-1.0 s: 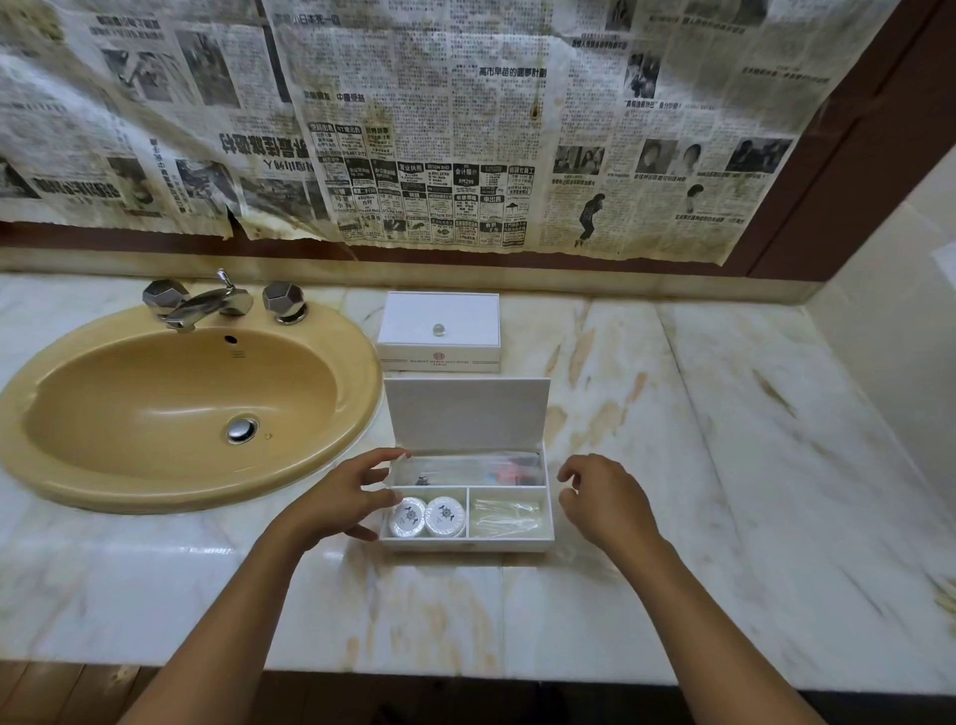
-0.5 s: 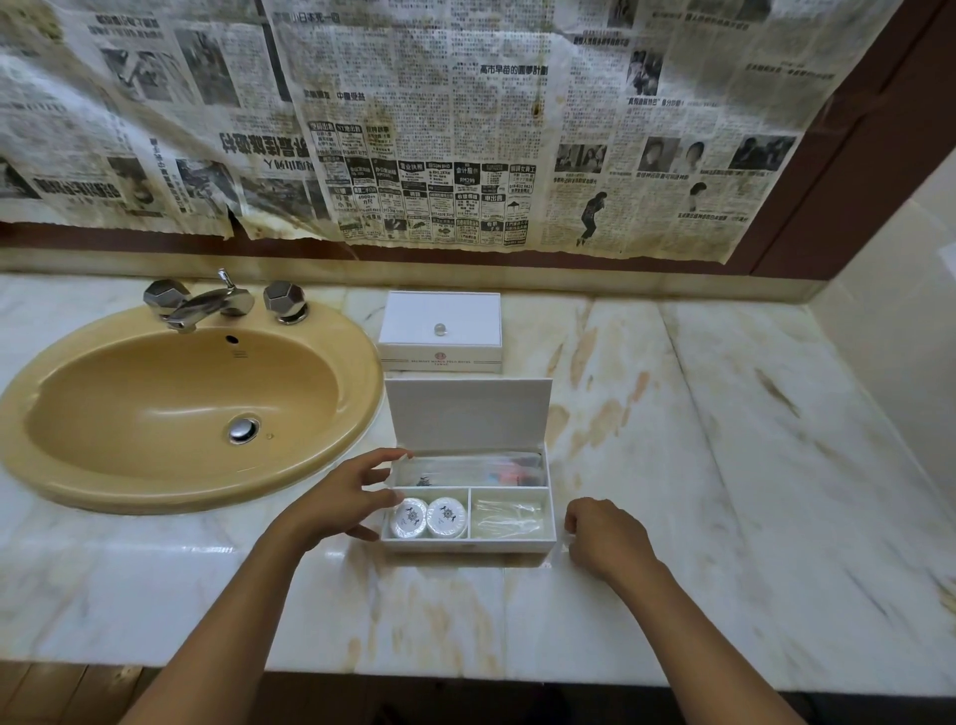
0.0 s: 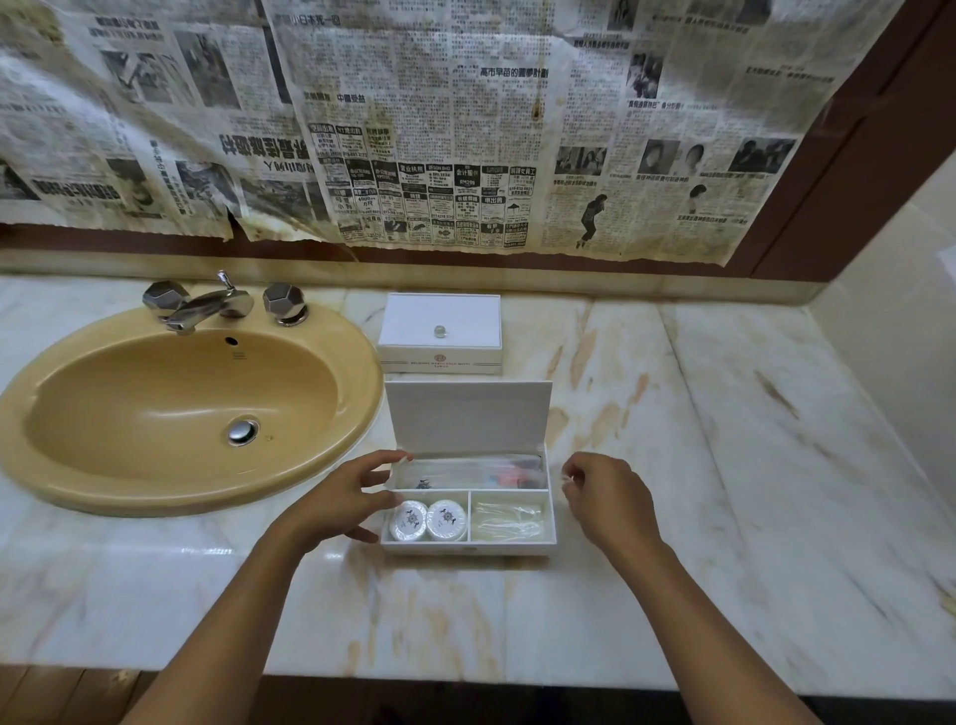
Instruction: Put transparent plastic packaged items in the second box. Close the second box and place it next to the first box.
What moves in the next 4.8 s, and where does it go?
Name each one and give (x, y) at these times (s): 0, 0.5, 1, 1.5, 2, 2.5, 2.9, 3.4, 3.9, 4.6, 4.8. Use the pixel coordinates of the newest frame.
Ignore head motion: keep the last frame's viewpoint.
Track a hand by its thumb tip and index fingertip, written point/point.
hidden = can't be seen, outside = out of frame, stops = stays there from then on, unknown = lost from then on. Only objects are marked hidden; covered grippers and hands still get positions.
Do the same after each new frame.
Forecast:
small transparent plastic packet: (569, 480) (495, 515) (484, 512) (506, 524) (506, 524) (506, 524) hidden hidden hidden hidden hidden
small transparent plastic packet: hidden hidden hidden hidden hidden (564, 467) (489, 523) (487, 518) (510, 520) hidden hidden
left hand: (400, 495)/(413, 454) (400, 496)/(413, 454) (403, 496)/(414, 454) (404, 493)/(417, 454) (402, 492)/(418, 453) (399, 489)/(417, 453) (394, 485)/(412, 451) (390, 476)/(394, 464) (370, 437)/(390, 443) (397, 458)/(397, 450) (399, 469)/(395, 450)
right hand: (573, 473)/(564, 472) (489, 518)/(485, 505) (470, 515)/(495, 531) (581, 496)/(569, 475) (608, 541)/(591, 531) (567, 462)/(558, 469) (504, 517)/(488, 526) (490, 510)/(480, 525) (522, 403)/(522, 378) (520, 537)/(515, 528) (514, 536)/(513, 521)

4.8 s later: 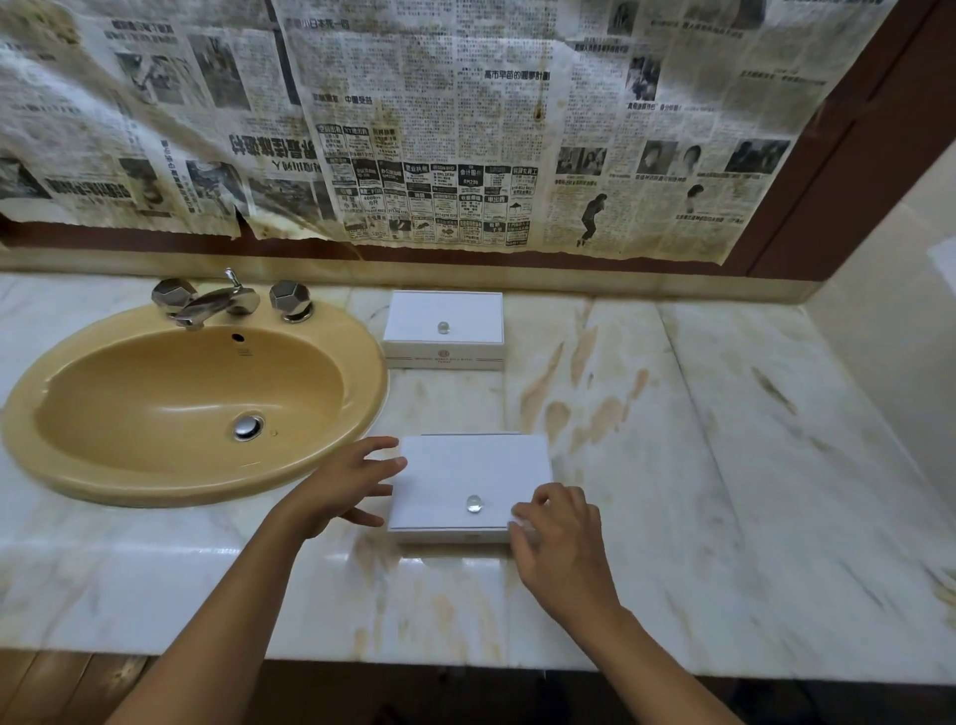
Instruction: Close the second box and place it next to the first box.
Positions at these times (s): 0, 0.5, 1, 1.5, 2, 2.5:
white hinged-lid box: (471, 490) (474, 480) (522, 418) (564, 384) (573, 358) (572, 352)
left hand: (405, 458)/(400, 441) (417, 454)/(421, 442) (468, 394)/(472, 382) (519, 363)/(520, 358) (532, 337)/(524, 329) (532, 338)/(528, 330)
right hand: (517, 523)/(516, 510) (532, 486)/(539, 466) (578, 416)/(590, 411) (611, 370)/(625, 368) (617, 348)/(632, 346) (619, 340)/(640, 334)

